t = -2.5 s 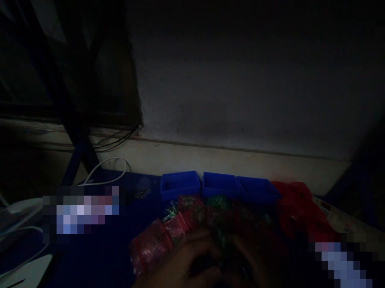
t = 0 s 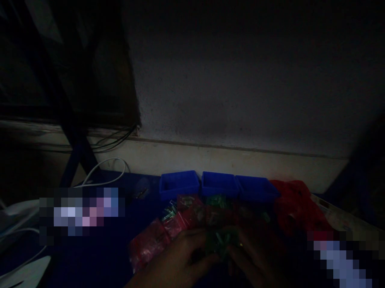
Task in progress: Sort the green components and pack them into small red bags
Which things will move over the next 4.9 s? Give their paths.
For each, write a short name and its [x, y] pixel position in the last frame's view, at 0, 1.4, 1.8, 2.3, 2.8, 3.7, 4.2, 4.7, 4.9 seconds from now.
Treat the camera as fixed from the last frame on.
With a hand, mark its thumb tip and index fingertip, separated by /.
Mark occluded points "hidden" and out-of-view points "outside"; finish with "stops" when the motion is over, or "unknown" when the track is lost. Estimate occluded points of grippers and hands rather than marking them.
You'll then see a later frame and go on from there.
small green plastic bag of components: [221, 242] [220, 242] [221, 242] [208, 270] outside outside outside outside [217, 284]
left hand: [220, 258]/[232, 254] [219, 255]/[231, 248] [218, 256]/[232, 249] [208, 285]/[217, 280] outside outside outside/[212, 274] outside outside
right hand: [230, 250]/[224, 227] [229, 249]/[225, 226] [228, 250]/[225, 225] [222, 267]/[216, 258] unknown

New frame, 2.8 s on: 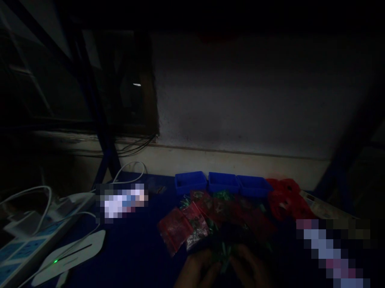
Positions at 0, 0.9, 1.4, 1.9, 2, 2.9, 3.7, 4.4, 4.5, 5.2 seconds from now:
small green plastic bag of components: [224, 256] [223, 251] [228, 249] [225, 247] [225, 246] [223, 248] [224, 251] [226, 254] [227, 253] [224, 255]
left hand: [221, 263]/[225, 265] [227, 267]/[227, 263] [220, 259]/[222, 239] [220, 253]/[217, 257] [220, 251]/[219, 249] [223, 262]/[221, 265] [223, 262]/[219, 266] [222, 260]/[223, 255] [222, 263]/[221, 251] [222, 261]/[221, 256]

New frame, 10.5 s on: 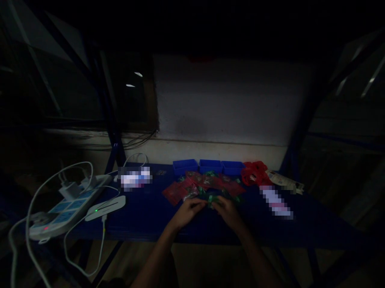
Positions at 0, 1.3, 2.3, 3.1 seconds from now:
small green plastic bag of components: [211, 202] [209, 200] [208, 201] [206, 191]
left hand: [206, 203]/[210, 203] [202, 197]/[204, 200] [207, 206]/[209, 204] [200, 198]/[201, 200]
right hand: [210, 201]/[209, 200] [214, 196]/[212, 195] [208, 201]/[207, 198] [214, 189]/[215, 186]

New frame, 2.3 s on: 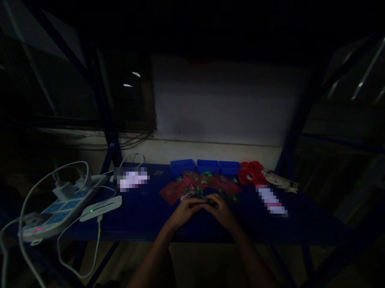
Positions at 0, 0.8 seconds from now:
small green plastic bag of components: [205, 201] [203, 191]
left hand: [204, 205]/[206, 203] [197, 198]/[198, 200]
right hand: [205, 201]/[204, 198] [211, 189]/[212, 186]

